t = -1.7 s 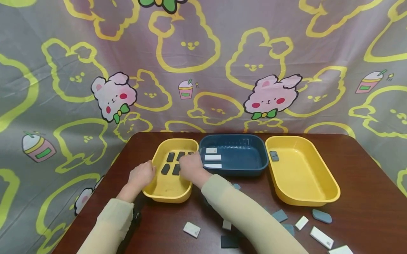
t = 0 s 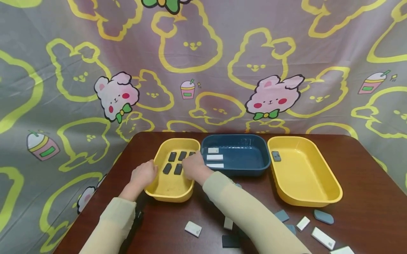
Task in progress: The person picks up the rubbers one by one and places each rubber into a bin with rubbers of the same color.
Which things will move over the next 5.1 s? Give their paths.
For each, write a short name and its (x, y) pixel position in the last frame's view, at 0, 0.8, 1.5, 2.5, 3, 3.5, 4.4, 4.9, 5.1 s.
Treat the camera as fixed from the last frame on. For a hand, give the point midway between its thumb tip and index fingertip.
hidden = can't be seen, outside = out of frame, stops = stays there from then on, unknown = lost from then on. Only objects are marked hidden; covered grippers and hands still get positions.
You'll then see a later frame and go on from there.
black rubber: (231, 241) (231, 241) (231, 241) hidden hidden hidden (189, 175) (169, 180) (164, 184)
right hand: (187, 170) (197, 151) (219, 216) (224, 247) (224, 247) (224, 245) (188, 178) (167, 181) (164, 186)

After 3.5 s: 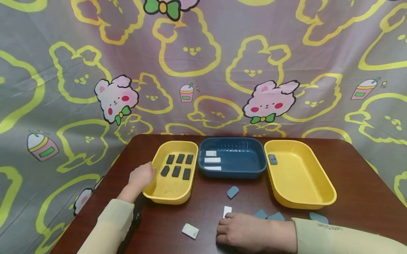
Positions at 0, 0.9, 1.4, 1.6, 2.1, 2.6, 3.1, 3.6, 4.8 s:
black rubber: hidden (187, 177) (167, 181) (162, 185) stops
right hand: (221, 246) (186, 180) (165, 183) (162, 187) (163, 190) (164, 192) (164, 191) (164, 191) (213, 174)

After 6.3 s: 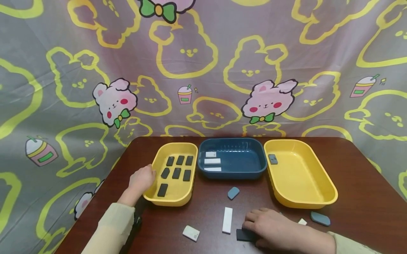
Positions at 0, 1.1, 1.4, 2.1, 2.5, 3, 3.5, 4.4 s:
black rubber: (245, 235) (240, 228) (231, 203) (203, 175) (190, 167) (176, 171) (171, 183) (172, 191)
right hand: (248, 239) (240, 231) (232, 207) (199, 178) (186, 169) (175, 172) (171, 184) (172, 191)

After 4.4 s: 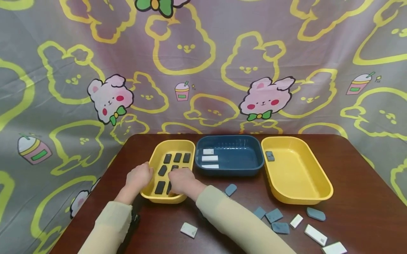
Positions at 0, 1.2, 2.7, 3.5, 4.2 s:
rounded blue rubber: (231, 189) (231, 189) (227, 191) (228, 191) (240, 174)
right hand: (170, 189) (166, 183) (229, 194) (229, 191) (238, 178)

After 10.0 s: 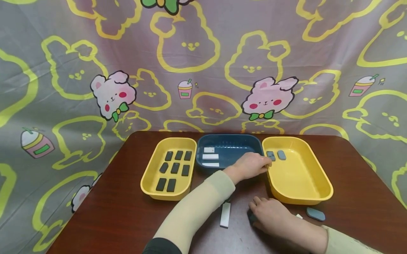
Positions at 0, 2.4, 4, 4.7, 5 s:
rectangular blue rubber: (252, 215) hidden (292, 155) stops

